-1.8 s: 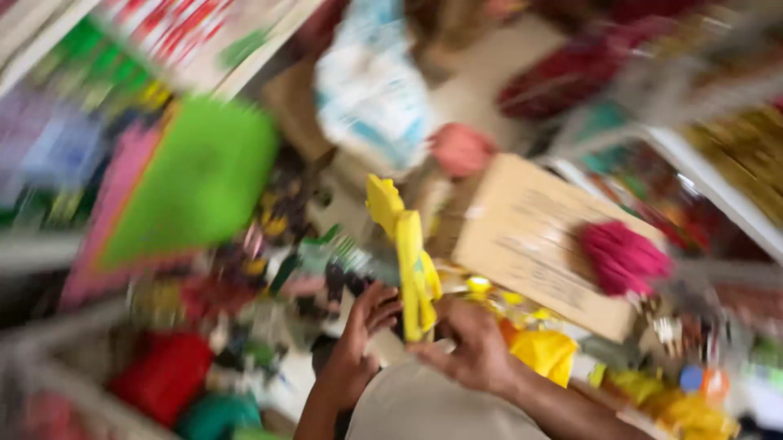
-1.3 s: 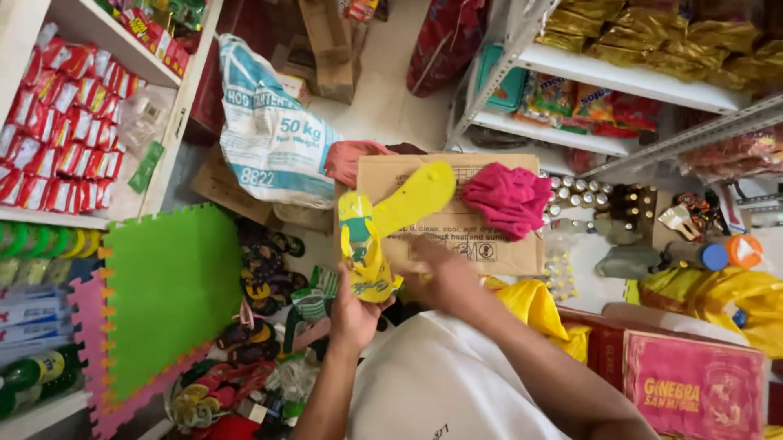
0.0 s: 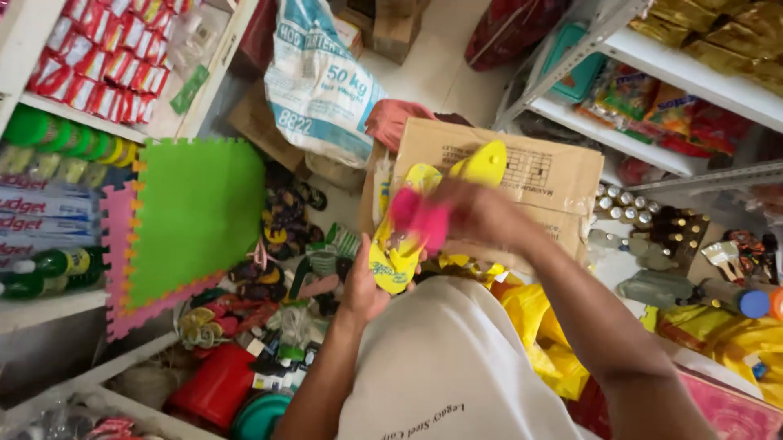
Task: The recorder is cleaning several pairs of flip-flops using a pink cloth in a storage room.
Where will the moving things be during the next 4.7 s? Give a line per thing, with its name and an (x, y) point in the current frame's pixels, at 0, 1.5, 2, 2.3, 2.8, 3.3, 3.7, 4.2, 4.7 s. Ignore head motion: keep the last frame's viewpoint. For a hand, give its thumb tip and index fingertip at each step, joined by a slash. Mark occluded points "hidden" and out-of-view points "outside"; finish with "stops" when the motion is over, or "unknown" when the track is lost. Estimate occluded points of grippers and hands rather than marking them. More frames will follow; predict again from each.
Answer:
pair of yellow and green flip-flops: (414, 214) (410, 187) (422, 190) (420, 206) (418, 203) (399, 204) (380, 226) (384, 357) (397, 355)
bright pink cloth: (420, 220) (410, 196) (395, 272) (488, 125) (496, 120) (477, 149) (460, 265) outside (392, 417)
left hand: (358, 225)/(406, 230) (358, 214)/(396, 205) (350, 215)/(397, 213) (370, 219)/(401, 228) (368, 220)/(393, 226) (369, 216)/(378, 209) (353, 245)/(377, 234) (351, 387)/(399, 372) (363, 389)/(383, 371)
right hand: (453, 214)/(438, 201) (438, 239)/(432, 222) (441, 278)/(416, 260) (484, 173)/(483, 142) (495, 145)/(504, 120) (473, 172)/(487, 145) (461, 286)/(476, 262) outside outside

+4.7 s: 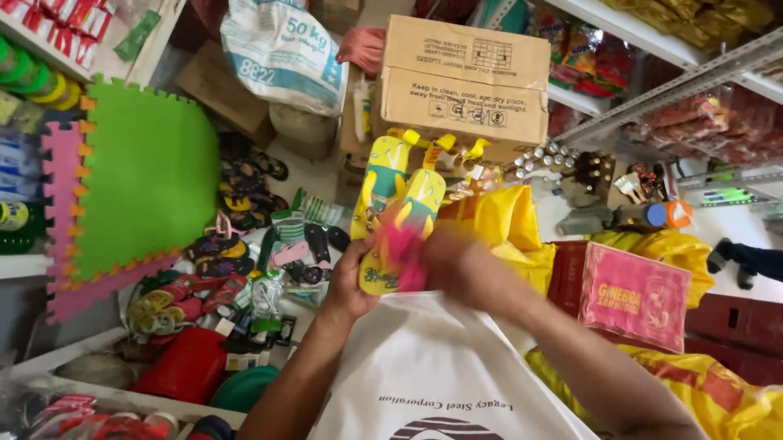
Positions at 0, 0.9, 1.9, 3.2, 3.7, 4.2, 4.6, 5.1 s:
pair of yellow and green flip-flops: (398, 205) (402, 191) (395, 208) (412, 206) (415, 211) (421, 214) (399, 231) (403, 216)
bright pink cloth: (403, 252) (393, 270) (433, 276) (394, 297) (400, 294) (405, 274) (500, 214) (457, 270)
left hand: (370, 242)/(386, 227) (394, 228)/(410, 233) (379, 233)/(388, 226) (388, 253)/(401, 240) (393, 278)/(396, 249) (396, 257)/(405, 248) (373, 252)/(397, 240) (371, 243)/(402, 229)
right hand: (429, 274)/(415, 254) (433, 281)/(409, 263) (442, 271)/(434, 254) (425, 288)/(421, 286) (434, 277)/(434, 270) (436, 269)/(432, 263) (503, 204)/(506, 205) (457, 235)/(445, 225)

